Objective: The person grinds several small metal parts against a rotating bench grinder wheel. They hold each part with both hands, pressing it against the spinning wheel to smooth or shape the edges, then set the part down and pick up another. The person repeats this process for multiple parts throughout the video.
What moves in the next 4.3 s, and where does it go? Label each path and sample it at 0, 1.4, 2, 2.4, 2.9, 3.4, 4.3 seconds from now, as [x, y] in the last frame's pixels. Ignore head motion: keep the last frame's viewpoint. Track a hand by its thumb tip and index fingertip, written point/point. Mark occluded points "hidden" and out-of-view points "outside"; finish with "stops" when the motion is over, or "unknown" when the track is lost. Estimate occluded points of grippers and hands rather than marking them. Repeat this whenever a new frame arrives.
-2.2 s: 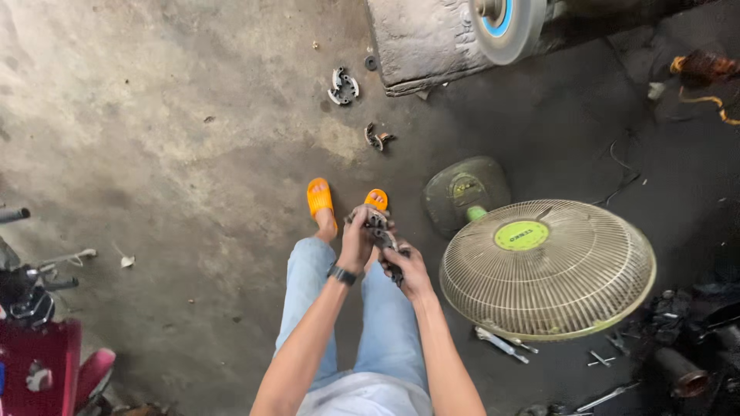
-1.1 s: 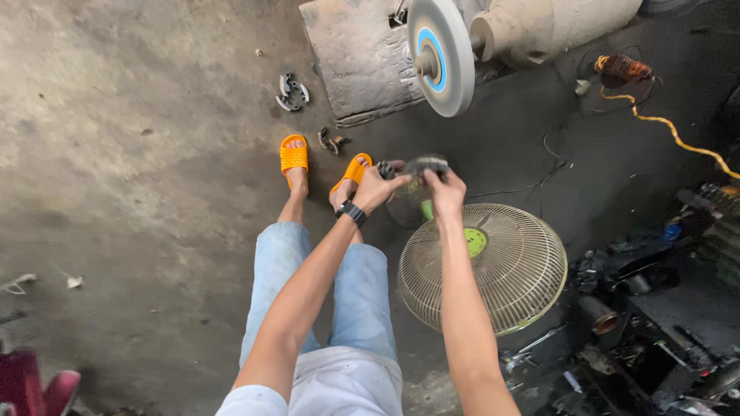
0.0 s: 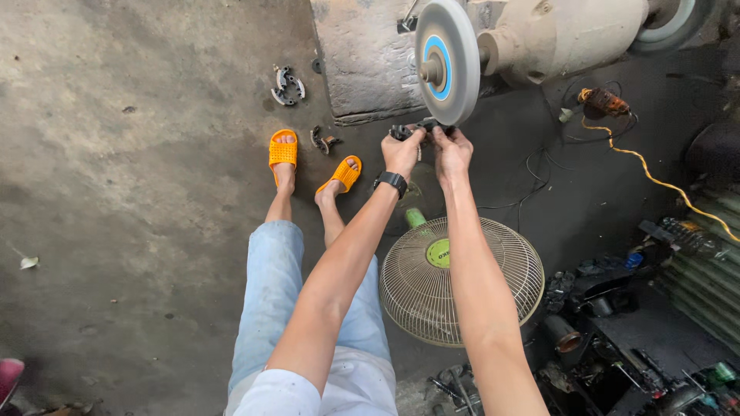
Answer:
curved metal clutch shoe: [432, 126] [438, 127] [442, 129] [440, 129] [436, 128] [442, 132] [430, 151]
curved metal clutch shoe: [401, 132] [406, 139] [412, 144] [409, 146] [406, 149] [412, 143] [394, 173]
left hand: [424, 131]/[416, 128] [431, 136]/[423, 133] [440, 141]/[431, 139] [439, 142]/[430, 139] [433, 145]/[426, 143] [438, 142]/[432, 141] [422, 174]/[409, 163]
right hand: [433, 124]/[437, 120] [436, 124]/[437, 124] [442, 127]/[443, 130] [442, 129]/[442, 132] [435, 128]/[435, 132] [449, 126]/[444, 131] [430, 151]/[424, 147]

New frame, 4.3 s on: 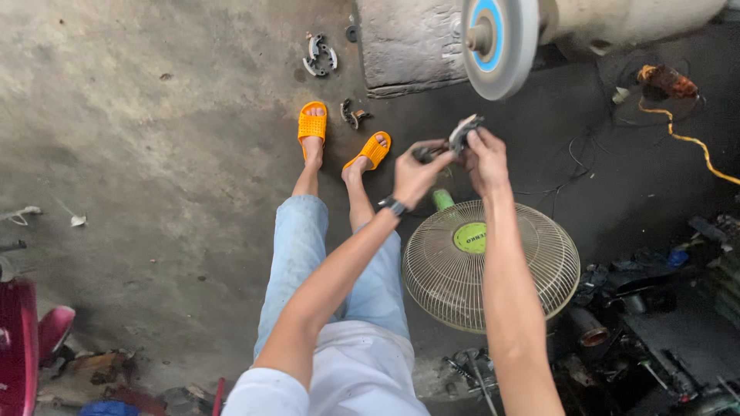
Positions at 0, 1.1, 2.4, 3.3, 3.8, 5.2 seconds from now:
curved metal clutch shoe: [465, 132] [470, 104] [496, 104] [495, 105] [497, 105] [509, 91]
curved metal clutch shoe: [425, 154] [441, 114] [458, 109] [454, 115] [458, 116] [404, 190]
curved metal clutch shoe: hidden [461, 132] [475, 131] [475, 135] [481, 135] [409, 212]
left hand: [455, 155]/[442, 143] [479, 104]/[464, 107] [499, 102]/[486, 101] [492, 105]/[480, 102] [498, 105]/[485, 103] [430, 201]/[430, 187]
right hand: [465, 131]/[460, 127] [491, 110]/[494, 108] [509, 110]/[515, 108] [509, 105]/[517, 102] [515, 103]/[523, 100] [516, 75]/[510, 72]

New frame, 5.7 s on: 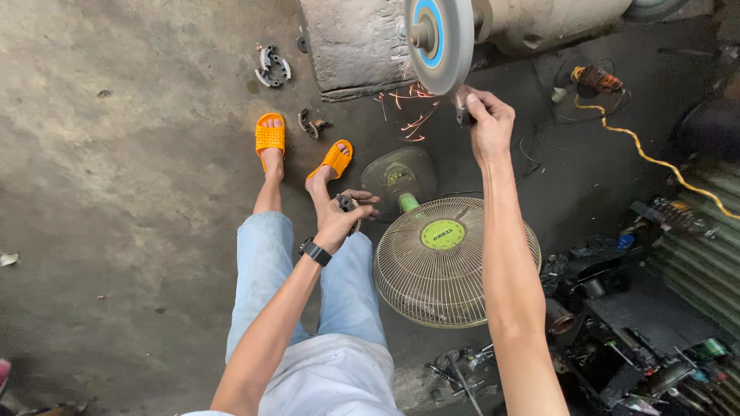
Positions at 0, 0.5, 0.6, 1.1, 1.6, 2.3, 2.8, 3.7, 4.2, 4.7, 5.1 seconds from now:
curved metal clutch shoe: [462, 106] [457, 96] [457, 97] [458, 110] [338, 171] [265, 51] stops
curved metal clutch shoe: [346, 202] [329, 200] [326, 202] [317, 200] [250, 174] [277, 153] [413, 140] [423, 103] [435, 105] [447, 105] [428, 105]
curved metal clutch shoe: [354, 224] [337, 221] [333, 223] [328, 219] [266, 182] [252, 151] [380, 143] [393, 112] [402, 112] [411, 112] [399, 122]
left hand: [373, 208]/[371, 196] [358, 202]/[351, 198] [355, 203]/[346, 199] [342, 192]/[337, 192] [264, 175]/[256, 158] [266, 143]/[254, 136] [398, 136]/[393, 142] [407, 106]/[407, 107] [415, 106]/[413, 106] [426, 106]/[424, 108] [415, 114]/[412, 115]
right hand: [465, 95]/[461, 94] [458, 83]/[454, 81] [459, 84]/[455, 82] [459, 95]/[458, 96] [329, 164]/[332, 161] [293, 174]/[288, 150] [405, 139]/[405, 137] [422, 103]/[423, 103] [432, 104]/[433, 105] [445, 104]/[443, 104] [430, 105]/[427, 108]

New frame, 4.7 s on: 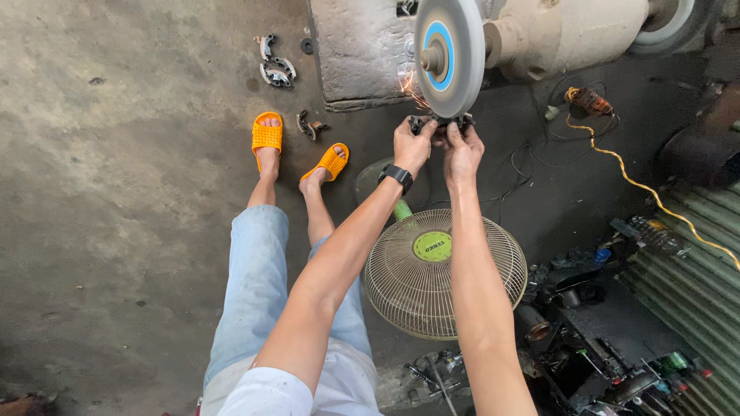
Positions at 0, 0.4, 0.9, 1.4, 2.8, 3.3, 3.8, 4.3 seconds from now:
curved metal clutch shoe: [452, 121] [433, 119] [434, 122] [436, 122] [428, 126] [438, 119] [448, 122] [456, 123]
curved metal clutch shoe: [416, 125] [403, 134] [405, 138] [408, 142] [412, 147] [421, 133] [427, 134] [435, 136]
left hand: [432, 121]/[429, 121] [419, 127]/[417, 128] [420, 133]/[417, 134] [426, 135]/[422, 136] [427, 129]/[418, 119] [434, 118]/[429, 118] [442, 122]/[440, 121] [450, 123]/[447, 120]
right hand: [451, 120]/[449, 120] [435, 119]/[432, 122] [437, 124]/[434, 128] [437, 124]/[434, 129] [441, 134]/[443, 128] [449, 125]/[453, 120] [458, 130]/[463, 125] [466, 130]/[472, 125]

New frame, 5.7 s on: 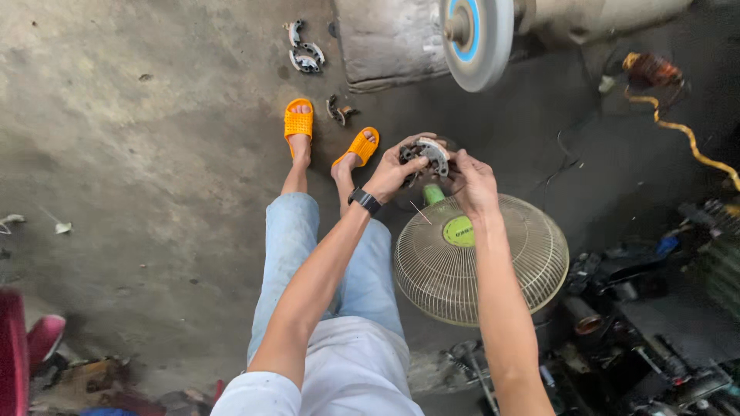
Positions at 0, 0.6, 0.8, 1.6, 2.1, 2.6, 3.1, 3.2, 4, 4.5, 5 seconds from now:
curved metal clutch shoe: [434, 151] [490, 91] [492, 84] [500, 90] [493, 108] [464, 121] [319, 133] [308, 108] [310, 8] stops
curved metal clutch shoe: [410, 158] [409, 195] [388, 197] [369, 197] [374, 190] [358, 187] [274, 163] [263, 161] [413, 146] [440, 98] [450, 97]
left hand: [437, 161]/[435, 133] [427, 194]/[431, 182] [404, 197]/[408, 186] [379, 183]/[379, 179] [380, 186]/[348, 158] [356, 177]/[339, 160] [270, 161]/[263, 158] [260, 164]/[254, 159] [409, 143]/[404, 135] [424, 99]/[422, 100] [432, 100]/[431, 100]
right hand: [459, 151]/[444, 153] [495, 79]/[486, 83] [496, 66]/[486, 72] [510, 76]/[501, 82] [507, 102]/[501, 106] [469, 107]/[465, 114] [323, 133]/[329, 130] [316, 113]/[318, 107] [417, 146]/[420, 140] [441, 100]/[441, 96] [453, 96]/[454, 93]

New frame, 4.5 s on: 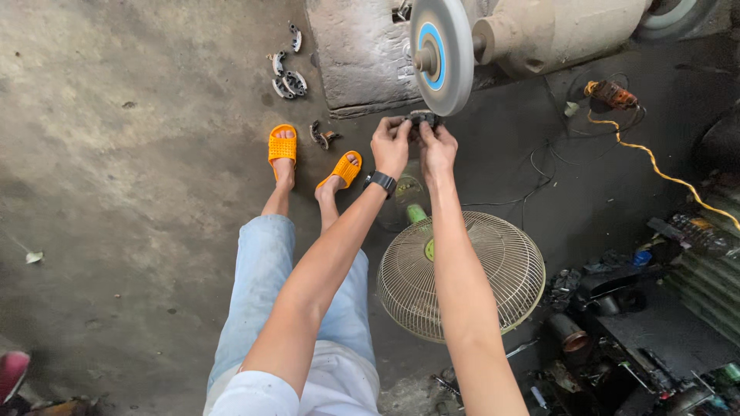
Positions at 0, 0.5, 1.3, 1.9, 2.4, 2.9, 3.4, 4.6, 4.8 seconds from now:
curved metal clutch shoe: [421, 119] [430, 118] [451, 118] [450, 117] [415, 133] [421, 165] [430, 143] [451, 118] [445, 117]
left hand: [406, 120]/[404, 121] [414, 120]/[412, 120] [435, 117]/[432, 116] [434, 124]/[429, 124] [405, 149]/[398, 143] [413, 179]/[400, 155] [429, 143]/[420, 132] [450, 120]/[448, 117] [443, 119]/[441, 116]
right hand: [422, 121]/[422, 117] [432, 117]/[434, 114] [451, 117]/[453, 113] [445, 113]/[445, 114] [411, 135]/[411, 128] [418, 165]/[423, 158] [441, 152]/[446, 147] [461, 125]/[468, 123] [457, 125]/[463, 122]

